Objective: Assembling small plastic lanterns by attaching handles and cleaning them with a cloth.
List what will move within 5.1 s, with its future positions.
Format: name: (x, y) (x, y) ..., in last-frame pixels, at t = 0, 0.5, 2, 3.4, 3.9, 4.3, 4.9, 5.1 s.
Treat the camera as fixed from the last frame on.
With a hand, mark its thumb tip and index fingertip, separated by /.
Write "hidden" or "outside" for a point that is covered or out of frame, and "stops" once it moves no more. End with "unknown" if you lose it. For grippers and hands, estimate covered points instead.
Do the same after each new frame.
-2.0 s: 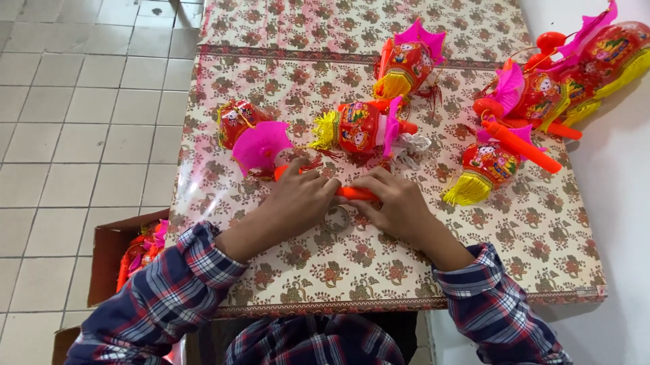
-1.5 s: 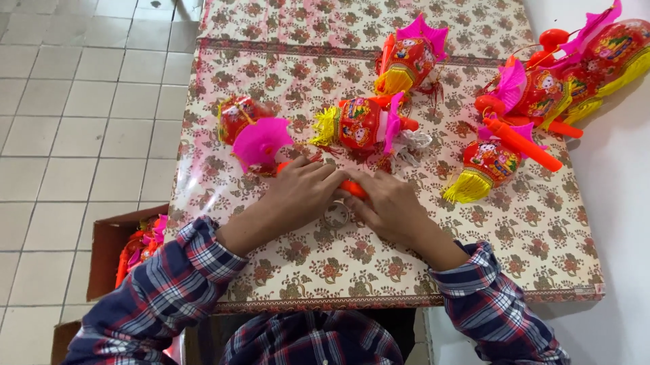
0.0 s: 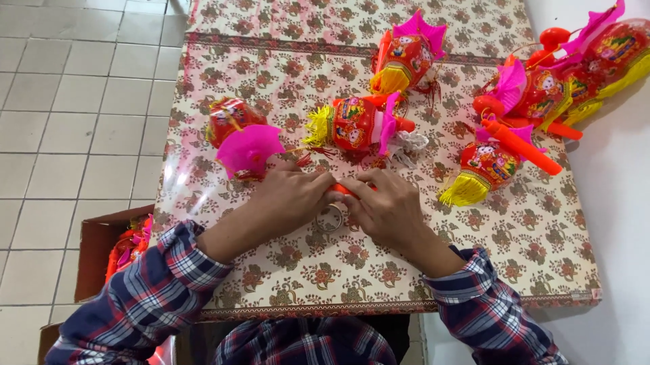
orange handle tube: (351, 190) (358, 184) (319, 169) (311, 150) (311, 160) (348, 200) (361, 189) (357, 189)
orange handle top with rounded head: hidden (267, 169) (299, 208) (299, 208) (299, 208) (299, 208) (268, 168) (272, 169)
blue and white battery: hidden hidden (341, 236) (330, 218) stops
blue and white battery: hidden hidden hidden (361, 166) (336, 215) stops
left hand: (341, 196)/(326, 194) (336, 189)/(328, 181) (333, 188)/(333, 182) (319, 159)/(308, 138) (322, 167)/(313, 146) (345, 213)/(351, 192) (323, 203)/(316, 180) (329, 199)/(330, 181)
right hand: (344, 195)/(343, 182) (348, 190)/(348, 174) (334, 245)/(339, 232) (369, 177)/(364, 166) (337, 232)/(336, 220) (340, 218)/(342, 187) (358, 195)/(359, 181) (350, 197)/(352, 181)

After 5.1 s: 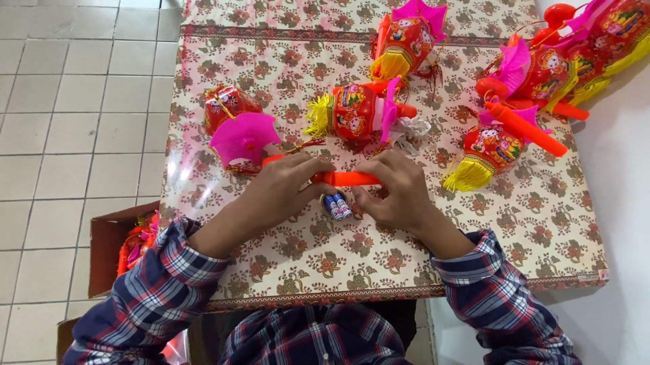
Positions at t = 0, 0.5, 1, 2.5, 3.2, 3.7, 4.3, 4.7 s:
orange handle top with rounded head: (274, 161) (273, 161) (277, 161) (287, 151) (279, 156) (288, 156) stops
left hand: (333, 189)/(333, 171) (335, 185)/(331, 170) (338, 187)/(335, 169) (340, 184)/(335, 166) (342, 188)/(341, 175) (334, 180)/(333, 173) (339, 182)/(331, 164) (325, 168)/(301, 157)
right hand: (354, 187)/(355, 170) (351, 184)/(352, 168) (353, 187)/(355, 176) (360, 178)/(357, 172) (357, 174)/(353, 193) (358, 178)/(362, 191) (351, 196)/(352, 174) (356, 177)/(351, 178)

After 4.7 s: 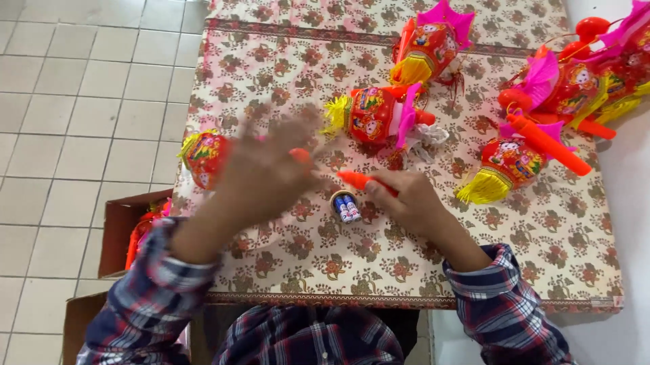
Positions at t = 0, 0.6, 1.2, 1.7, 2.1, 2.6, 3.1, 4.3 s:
red lantern with pink roof and yellow tassel: (211, 159) (245, 145) (287, 173) (285, 147) (300, 154) (307, 154) (311, 155) (299, 155)
orange handle tube: (368, 184) (387, 167) (346, 140) (367, 151) (377, 157) (374, 166) (412, 147) (375, 172)
orange handle top with rounded head: (300, 156) (327, 106) (344, 77) (334, 78) (328, 83) (317, 100) (315, 100) (300, 105)
crumpled white cloth: (429, 140) (429, 140) (429, 140) (446, 137) (461, 135) (483, 131) (332, 177) (329, 156)
left hand: (338, 170)/(314, 157) (266, 163)/(238, 124) (266, 176)/(314, 131) (268, 158)/(314, 119) (296, 159)/(315, 121) (304, 161)/(303, 132) (306, 159)/(308, 134) (311, 159)/(306, 133)
right hand: (368, 182)/(362, 182) (391, 166)/(377, 165) (337, 156)/(350, 130) (418, 140)/(428, 121) (400, 152)/(414, 137) (476, 121)/(495, 121) (353, 162)/(335, 141) (317, 163)/(337, 124)

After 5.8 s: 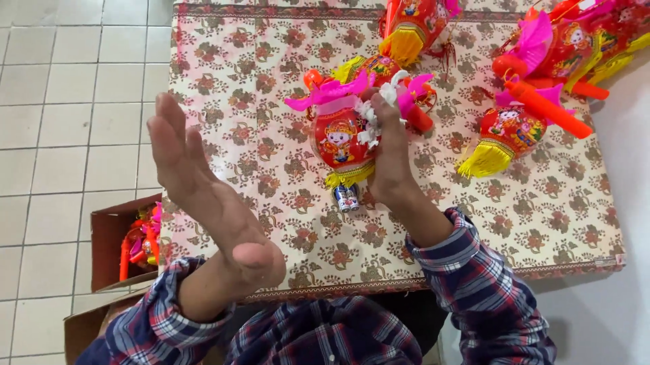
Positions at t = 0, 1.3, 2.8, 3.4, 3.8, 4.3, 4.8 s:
red lantern with pink roof and yellow tassel: (341, 135) (308, 137) (299, 139) (305, 145) (302, 150) (299, 146) (315, 158)
orange handle tube: hidden hidden (336, 107) (339, 110) (341, 113) (360, 117) (344, 109)
orange handle top with rounded head: (315, 80) (275, 80) (254, 87) (263, 89) (267, 86) (279, 80) (299, 85)
crumpled white cloth: (376, 114) (345, 141) (317, 134) (327, 117) (315, 142) (301, 155) (306, 148)
left hand: (240, 259)/(156, 132) (324, 144)/(300, 111) (304, 129)/(306, 117) (285, 130)/(299, 115) (279, 120)/(301, 115) (299, 129)/(303, 120) (306, 133)/(323, 119)
right hand: (380, 98)/(362, 92) (327, 130)/(329, 117) (314, 148)/(315, 129) (336, 127)/(331, 121) (323, 141)/(325, 137) (307, 164)/(312, 162) (314, 151)/(309, 154)

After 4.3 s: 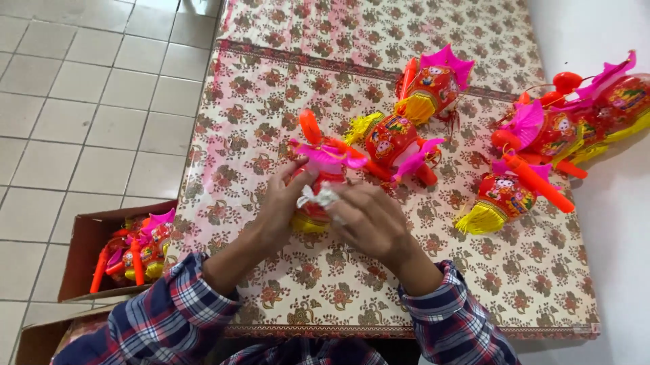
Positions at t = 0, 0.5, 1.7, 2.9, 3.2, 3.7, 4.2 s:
red lantern with pink roof and yellow tassel: (318, 188) (332, 201) (319, 167) (323, 168) (318, 168) (332, 182) (349, 209)
orange handle tube: (378, 170) (365, 162) (362, 157) hidden hidden hidden (336, 160)
orange handle top with rounded head: (310, 127) (328, 134) (293, 113) (319, 121) (307, 122) (323, 141) (367, 178)
crumpled white cloth: (320, 197) (326, 190) (329, 191) (354, 172) (391, 167) (383, 165) (380, 175)
left hand: (324, 174)/(323, 163) (331, 179)/(343, 166) (342, 198)/(308, 146) (339, 191)/(323, 146) (335, 192)/(318, 150) (346, 209)/(332, 166) (360, 230)/(366, 188)
right hand: (324, 206)/(330, 204) (337, 197)/(331, 199) (332, 192)/(331, 192) (361, 179)/(354, 174) (418, 162)/(424, 156) (400, 158)/(403, 151) (389, 165)/(387, 157)

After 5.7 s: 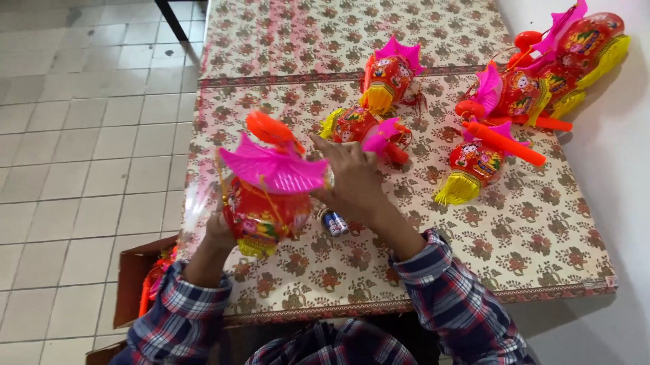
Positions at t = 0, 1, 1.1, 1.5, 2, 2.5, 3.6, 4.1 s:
red lantern with pink roof and yellow tassel: (267, 201) (103, 264) (45, 287) (48, 316) (133, 298) (165, 281) hidden hidden
orange handle tube: (295, 148) (138, 298) (79, 317) (71, 335) hidden hidden hidden hidden
orange handle top with rounded head: (268, 129) (121, 173) (63, 190) (61, 262) (133, 269) (148, 262) hidden hidden
left hand: (287, 219)/(271, 154) (95, 305)/(40, 254) (36, 316)/outside (45, 324)/(18, 315) (147, 301)/(113, 300) (165, 292)/(138, 288) (207, 152)/(192, 118) (361, 138)/(356, 121)
right hand: (309, 187)/(313, 136) (164, 274)/(169, 240) (108, 302)/(117, 254) (58, 333)/(87, 296) (135, 314)/(152, 287) (159, 293)/(172, 267) (201, 154)/(224, 103) (376, 126)/(406, 86)

